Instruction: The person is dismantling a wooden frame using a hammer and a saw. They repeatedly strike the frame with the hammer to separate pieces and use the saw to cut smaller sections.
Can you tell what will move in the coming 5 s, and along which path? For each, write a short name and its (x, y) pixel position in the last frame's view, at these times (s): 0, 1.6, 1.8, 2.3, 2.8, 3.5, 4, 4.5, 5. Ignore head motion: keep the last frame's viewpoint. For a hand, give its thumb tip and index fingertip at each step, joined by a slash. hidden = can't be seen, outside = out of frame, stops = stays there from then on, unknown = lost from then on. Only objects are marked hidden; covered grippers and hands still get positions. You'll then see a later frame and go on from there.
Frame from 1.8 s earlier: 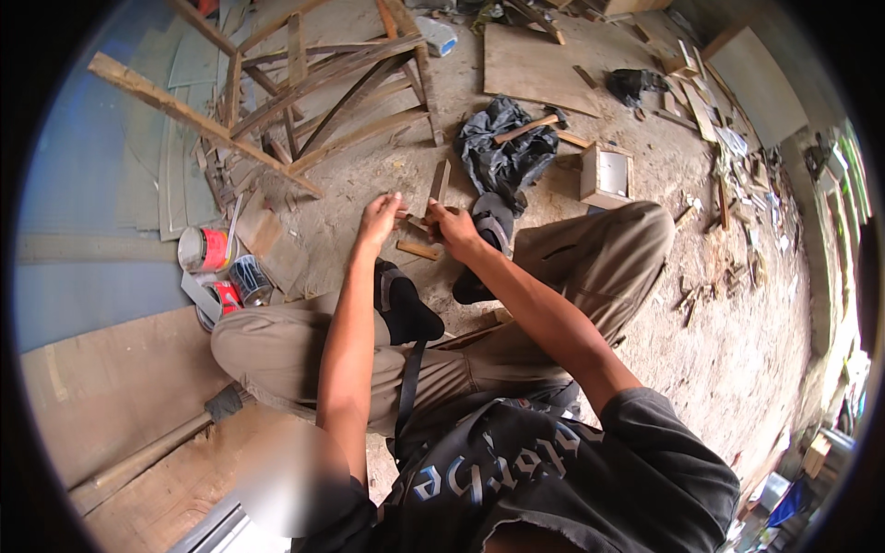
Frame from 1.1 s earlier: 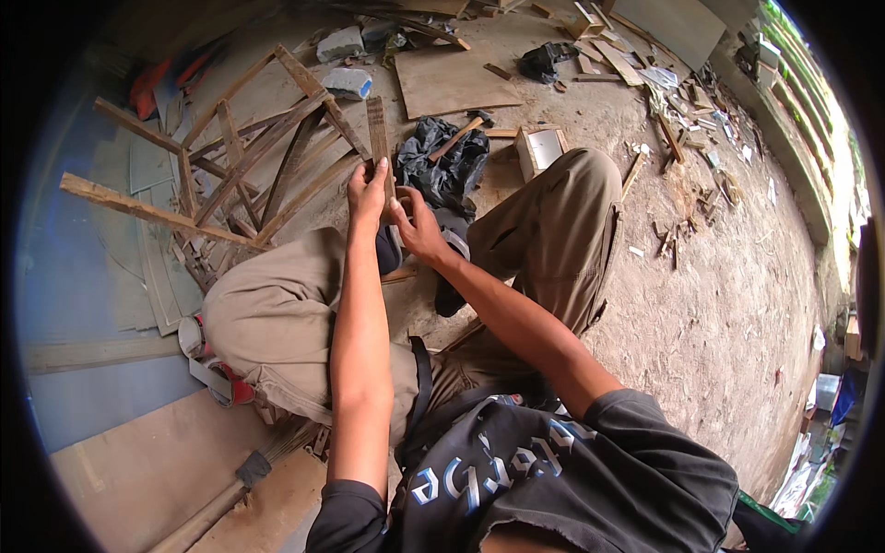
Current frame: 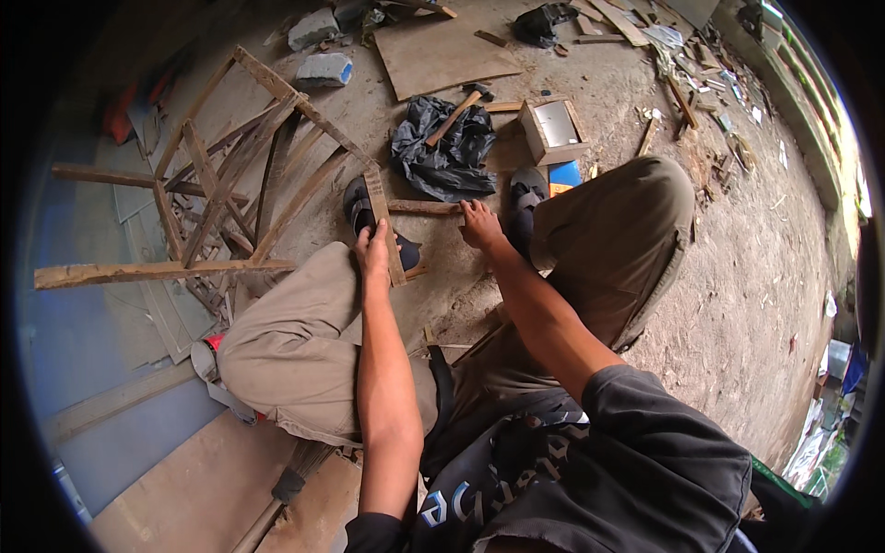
flat wooden slat: (383, 228) (430, 141) (419, 133) (499, 151) (511, 141) (362, 60) (346, 207) (348, 308) (391, 277)
orange-handled hand saw: (564, 176) (575, 189) (580, 195) (571, 193) (588, 173) (559, 28) (437, 50) (433, 161) (438, 224)
small wooden box with white inside: (553, 129) (553, 129) (553, 129) (553, 129) (550, 129) (447, 44) (385, 201) (359, 291) (401, 254)
left hand: (383, 220)/(386, 225) (438, 130)/(435, 132) (431, 122)/(424, 124) (522, 141)/(500, 158) (530, 138)/(512, 145) (395, 55)/(370, 69) (362, 211)/(345, 216) (361, 309)/(352, 316) (398, 276)/(389, 279)
right hand: (462, 228)/(465, 201) (558, 212)/(568, 218) (566, 222)/(575, 230) (559, 222)/(569, 230) (582, 215)/(586, 219) outside/(526, 7) (411, 11)/(417, 37) (441, 176)/(453, 194) (464, 267)/(465, 275)

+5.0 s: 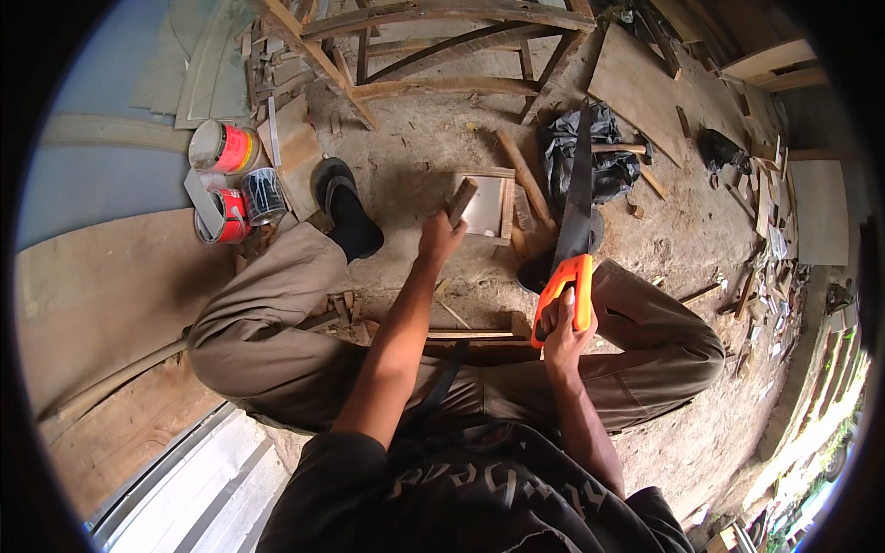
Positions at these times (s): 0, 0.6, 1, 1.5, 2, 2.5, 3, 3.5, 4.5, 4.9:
flat wooden slat: (455, 214) (399, 191) (439, 202) (442, 205) (418, 189) (437, 195) (413, 200) (388, 214) stops
orange-handled hand saw: (575, 235) (548, 250) (533, 261) (498, 247) (485, 253) (522, 234) (515, 236) (498, 226) (491, 224) (491, 224)
small wooden box with white inside: (484, 206) (433, 203) (429, 194) (430, 200) (441, 205) (433, 201) stops
left hand: (463, 220)/(452, 214) (411, 194)/(393, 181) (456, 197)/(443, 182) (465, 191)/(452, 171) (431, 181)/(418, 168) (445, 196)/(434, 194) (425, 199)/(417, 200) (403, 215)/(392, 221) stops
right hand: (571, 290)/(560, 292) (542, 310)/(534, 312) (521, 319)/(524, 328) (497, 299)/(508, 310) (493, 306)/(508, 313) (526, 287)/(525, 297) (527, 297)/(520, 299) (480, 280)/(493, 278) (536, 213)/(545, 204) (543, 203)/(550, 201)

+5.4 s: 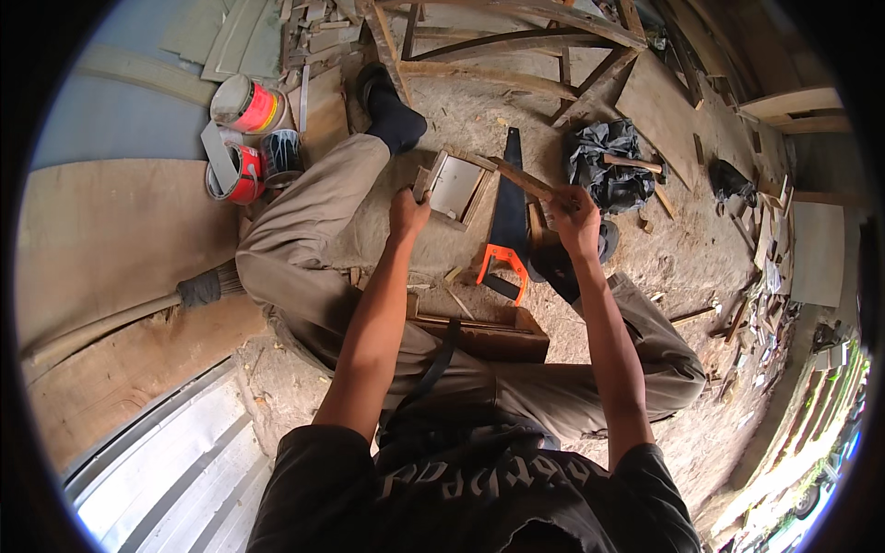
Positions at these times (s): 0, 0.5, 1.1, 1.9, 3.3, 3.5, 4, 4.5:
rough brown wooden stick: (532, 185) (528, 134) (467, 121) (535, 131) (541, 98) (546, 88) (543, 206) (549, 237)
right hand: (555, 198)/(560, 191) (552, 51)/(550, 89) (466, 85)/(471, 106) (550, 92)/(553, 132) (557, 68)/(560, 103) (564, 67)/(568, 103) (556, 177)/(556, 199) (581, 181)/(575, 203)

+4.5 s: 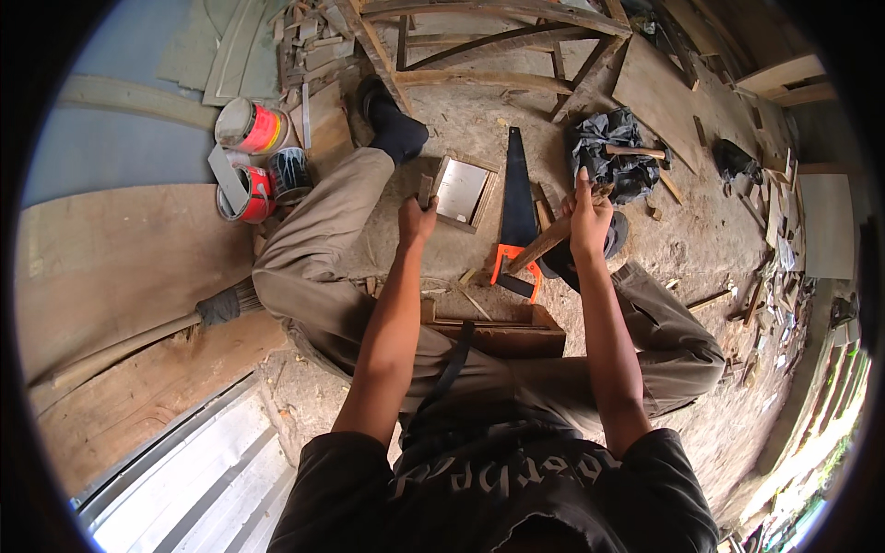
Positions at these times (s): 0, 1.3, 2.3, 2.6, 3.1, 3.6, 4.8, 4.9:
flat wooden slat: (423, 198) (420, 221) (437, 202) (438, 200) (437, 201) (438, 199) (449, 208) (449, 209)
rough brown wooden stick: (556, 232) (460, 142) (506, 175) (528, 182) (536, 186) (542, 181) (534, 196) (536, 198)
left hand: (438, 199)/(426, 203) (431, 204)/(429, 209) (454, 200)/(444, 201) (455, 198)/(441, 203) (455, 200)/(441, 204) (455, 199)/(441, 205) (460, 204)/(446, 207) (460, 203)/(446, 207)
right hand: (584, 173)/(580, 196) (433, 121)/(453, 149) (528, 133)/(525, 151) (584, 140)/(580, 158) (595, 149)/(589, 158) (595, 141)/(584, 156) (592, 165)/(584, 173) (592, 172)/(583, 178)

